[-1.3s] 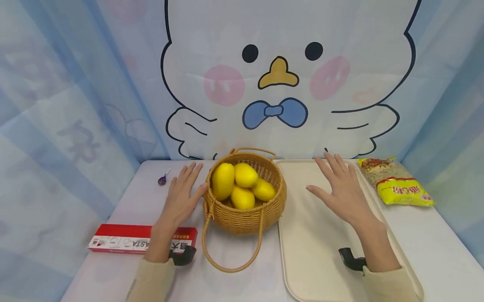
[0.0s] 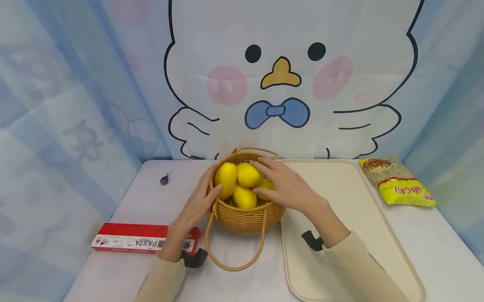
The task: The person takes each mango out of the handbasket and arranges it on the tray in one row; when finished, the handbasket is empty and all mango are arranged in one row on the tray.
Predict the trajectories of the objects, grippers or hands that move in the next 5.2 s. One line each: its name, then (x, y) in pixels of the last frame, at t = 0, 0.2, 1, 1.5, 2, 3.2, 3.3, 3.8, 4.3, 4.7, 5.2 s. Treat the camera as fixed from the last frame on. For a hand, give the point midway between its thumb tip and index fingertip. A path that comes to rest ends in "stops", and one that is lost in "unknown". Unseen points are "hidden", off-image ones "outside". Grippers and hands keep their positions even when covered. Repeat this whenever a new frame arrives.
yellow mango: (247, 174) (247, 174) (245, 175) (244, 175) (243, 172) (281, 153) (286, 153) (294, 166) (292, 174) stops
right hand: (253, 176) (249, 176) (243, 175) (241, 174) (243, 172) (285, 154) (290, 154) (297, 164) (295, 171) stops

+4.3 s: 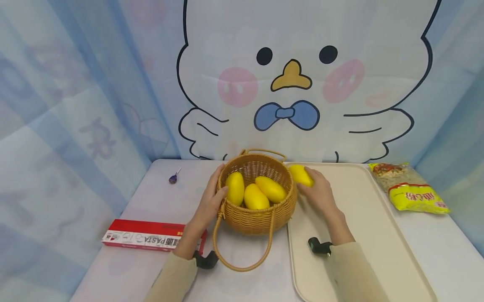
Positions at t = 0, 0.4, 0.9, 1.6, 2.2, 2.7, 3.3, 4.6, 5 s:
right hand: (303, 174) (302, 174) (304, 177) (302, 169) (284, 167) (263, 174) (248, 176) (238, 180) (236, 185)

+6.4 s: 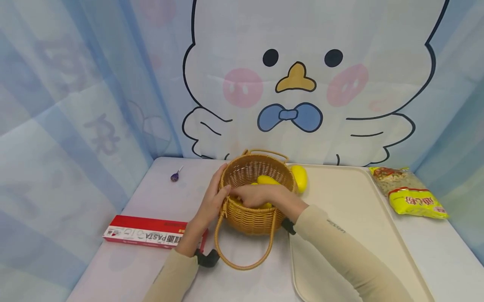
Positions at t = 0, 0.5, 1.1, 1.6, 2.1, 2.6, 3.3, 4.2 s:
yellow mango: (237, 200) (236, 199) (238, 194) (246, 188) (259, 176) (281, 165) (309, 164) (319, 180)
right hand: (233, 200) (235, 200) (235, 193) (241, 184) (255, 167) (278, 155) (307, 152) (318, 167)

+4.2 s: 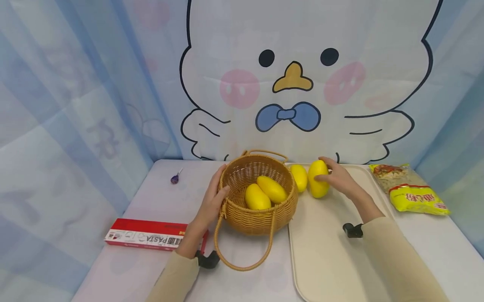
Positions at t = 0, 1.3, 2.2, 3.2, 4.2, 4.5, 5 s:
right hand: (317, 166) (329, 167) (323, 164) (296, 151) (259, 171) (254, 177) (257, 181)

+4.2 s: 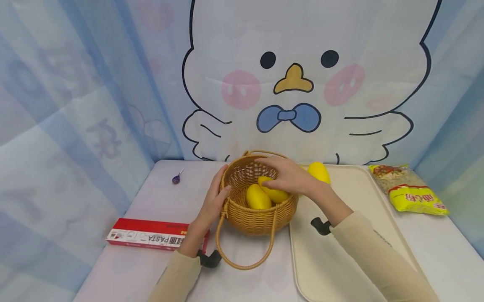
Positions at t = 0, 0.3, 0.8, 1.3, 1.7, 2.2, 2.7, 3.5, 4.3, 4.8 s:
yellow mango: (273, 190) (273, 190) (271, 189) (270, 189) (268, 189) (264, 188) (262, 187) (256, 179) (260, 171) (268, 164)
right hand: (260, 172) (255, 177) (258, 181) (261, 181) (261, 182) (261, 184) (260, 183) (256, 176) (258, 167) (267, 159)

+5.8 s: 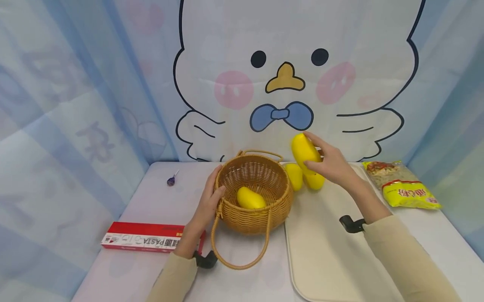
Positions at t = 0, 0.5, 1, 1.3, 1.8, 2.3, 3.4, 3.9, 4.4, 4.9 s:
yellow mango: (306, 154) (324, 161) (335, 169) (334, 175) (333, 176) (335, 176) (334, 180) stops
right hand: (305, 147) (323, 153) (335, 160) (335, 166) (338, 167) (338, 169) (334, 162) (319, 156) (299, 157) (278, 166)

